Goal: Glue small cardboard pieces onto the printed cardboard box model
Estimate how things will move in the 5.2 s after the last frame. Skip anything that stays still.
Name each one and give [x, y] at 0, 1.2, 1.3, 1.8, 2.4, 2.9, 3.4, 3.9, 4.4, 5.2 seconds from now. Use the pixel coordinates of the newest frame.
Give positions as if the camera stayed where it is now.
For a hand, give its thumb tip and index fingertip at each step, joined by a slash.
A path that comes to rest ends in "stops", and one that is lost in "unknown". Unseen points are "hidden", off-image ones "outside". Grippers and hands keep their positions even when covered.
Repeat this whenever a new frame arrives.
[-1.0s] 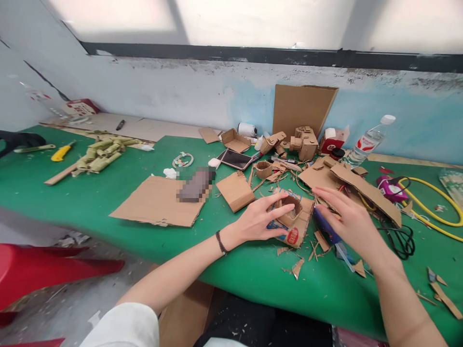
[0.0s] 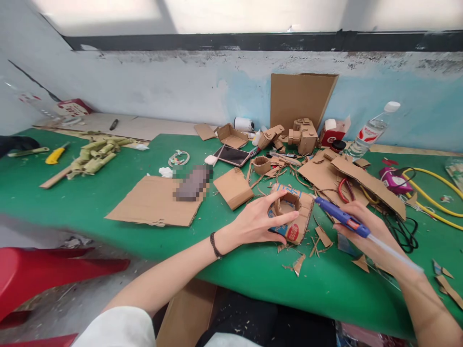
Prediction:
blue hot glue gun: [344, 219] [334, 212] [334, 212] [334, 212] [333, 212] [333, 210] [337, 205] [306, 177] [292, 178] [306, 178]
right hand: [336, 222]/[337, 216] [323, 214]/[337, 226] [323, 215]/[336, 227] [324, 214]/[332, 224] [322, 214]/[331, 224] [321, 211]/[328, 218] [329, 203]/[327, 215] [297, 175]/[312, 189] [282, 174]/[307, 184] [297, 173]/[319, 187]

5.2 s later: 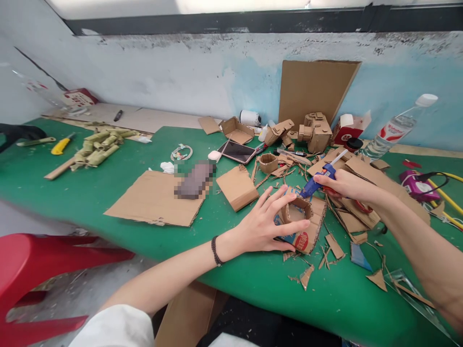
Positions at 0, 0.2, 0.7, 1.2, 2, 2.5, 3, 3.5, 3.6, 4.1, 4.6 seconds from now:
printed cardboard box model with ring: [300, 223] [300, 223] [300, 222] [300, 223] [299, 222] [299, 221] [298, 222] [296, 228] [298, 230] [293, 231] [293, 228]
blue hot glue gun: [318, 181] [315, 180] [312, 179] [311, 178] [308, 177] [375, 181] [344, 244] hidden hidden hidden hidden
left hand: [293, 249]/[309, 223] [291, 249]/[309, 224] [294, 249]/[306, 223] [293, 249]/[308, 223] [292, 249]/[308, 223] [292, 248]/[305, 222] [293, 247]/[306, 219] [291, 246]/[306, 216] [288, 240]/[297, 205] [342, 197]/[340, 164] [340, 197]/[337, 180]
right hand: [309, 174]/[332, 191] [305, 174]/[327, 186] [302, 174]/[320, 184] [302, 174]/[323, 182] [303, 161]/[322, 182] [361, 180]/[357, 188] [365, 242]/[346, 229] [301, 222]/[294, 196] [301, 222]/[295, 197] [299, 221]/[299, 207] [296, 220]/[299, 211]

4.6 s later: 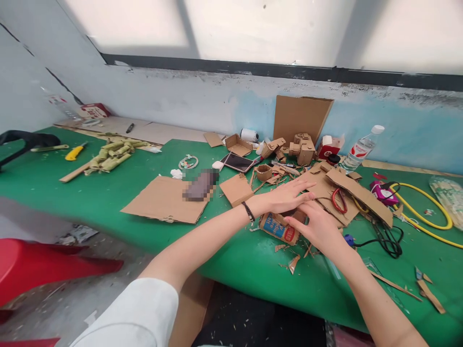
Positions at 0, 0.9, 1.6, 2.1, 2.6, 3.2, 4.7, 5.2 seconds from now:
printed cardboard box model with ring: [283, 223] [285, 217] [285, 214] [292, 192] [310, 190] [310, 203] [287, 186] [278, 178]
left hand: [316, 196]/[317, 185] [269, 238]/[278, 189] [265, 229]/[274, 187] [273, 213]/[266, 172] [288, 202]/[285, 178] [289, 219]/[290, 182] [278, 203]/[267, 173] [273, 188]/[267, 169]
right hand: [285, 216]/[288, 210] [301, 206]/[299, 188] [303, 216]/[306, 196] [316, 190]/[318, 173] [330, 182]/[309, 176] [327, 183]/[302, 184] [309, 195]/[316, 175] [297, 208]/[314, 189]

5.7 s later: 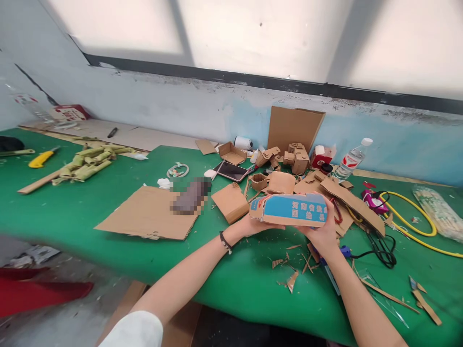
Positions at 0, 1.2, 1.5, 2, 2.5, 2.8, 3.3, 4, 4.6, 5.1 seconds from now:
printed cardboard box model with ring: [289, 207] [283, 215] stops
left hand: [283, 228]/[283, 205] [248, 177]/[259, 181] [260, 189]/[271, 186] [262, 189]/[273, 191] [263, 189]/[273, 195] [263, 190]/[273, 195] [256, 184]/[262, 182] [211, 166]/[209, 159] [212, 175]/[211, 171] [212, 176]/[209, 167]
right hand: [292, 223]/[312, 195] [290, 226]/[296, 201] stops

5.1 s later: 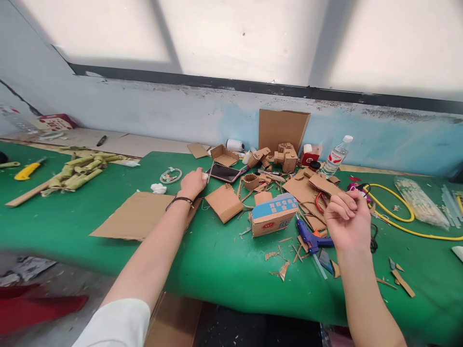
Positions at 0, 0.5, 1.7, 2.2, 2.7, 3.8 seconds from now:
white earbud charging case: [205, 176] [206, 163] [272, 179] [254, 169] [260, 172] [260, 178]
left hand: [204, 178]/[202, 171] [214, 166]/[205, 156] [279, 189]/[279, 173] [269, 178]/[259, 167] [269, 180]/[266, 165] [269, 184]/[274, 172]
right hand: [351, 187]/[358, 199] [351, 183]/[352, 195] [311, 171]/[304, 170] unknown

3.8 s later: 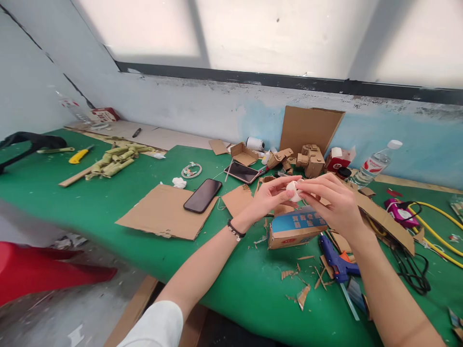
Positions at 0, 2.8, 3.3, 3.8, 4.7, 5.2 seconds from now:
white earbud charging case: [294, 191] [326, 172] [324, 173] [317, 175] [303, 180] [305, 177]
right hand: [304, 194]/[295, 190] [323, 177]/[323, 163] [322, 178]/[321, 164] [314, 182]/[312, 166] [301, 186]/[297, 170] [304, 183]/[302, 168]

